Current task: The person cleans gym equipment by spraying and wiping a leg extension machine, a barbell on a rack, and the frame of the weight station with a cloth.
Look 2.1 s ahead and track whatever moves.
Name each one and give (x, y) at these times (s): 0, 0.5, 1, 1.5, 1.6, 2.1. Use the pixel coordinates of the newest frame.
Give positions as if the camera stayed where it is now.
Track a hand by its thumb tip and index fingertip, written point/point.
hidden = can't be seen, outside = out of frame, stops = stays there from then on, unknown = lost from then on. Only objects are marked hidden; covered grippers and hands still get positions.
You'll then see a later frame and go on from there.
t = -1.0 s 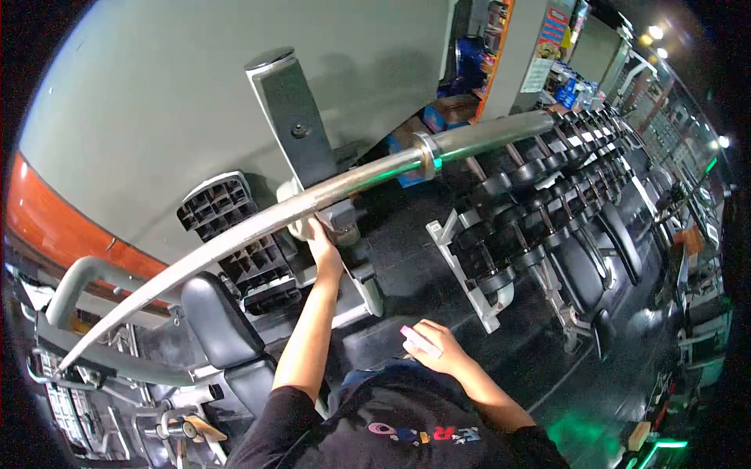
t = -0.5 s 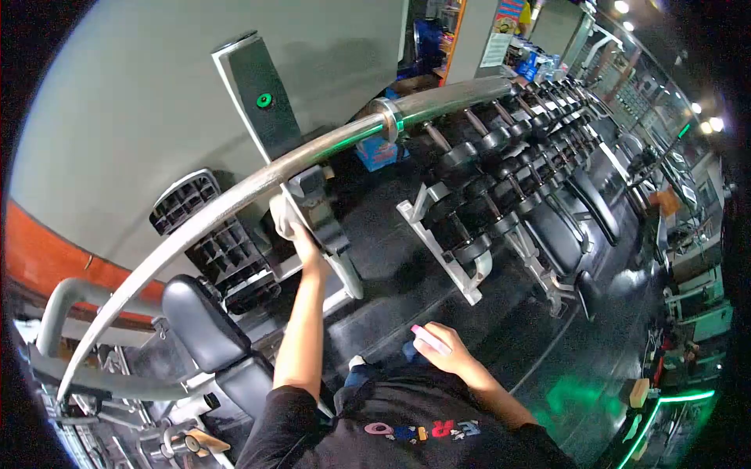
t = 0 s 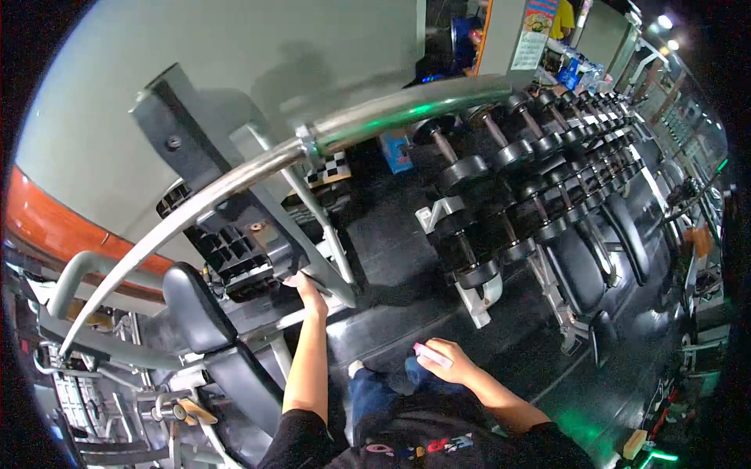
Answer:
grey cleaning cloth: (296, 280) (314, 313) (343, 232) (346, 287) (336, 280) (346, 283)
small spray bottle with pink cap: (432, 355) (405, 320) (392, 341) (438, 350) (444, 349) (419, 357)
left hand: (298, 268)/(308, 264) (299, 312)/(305, 303) (348, 253)/(350, 235) (349, 297)/(347, 292) stops
right hand: (417, 361)/(419, 352) (395, 322)/(395, 318) (383, 336)/(381, 339) (428, 351)/(429, 349) (433, 350)/(434, 347) (409, 358)/(408, 354)

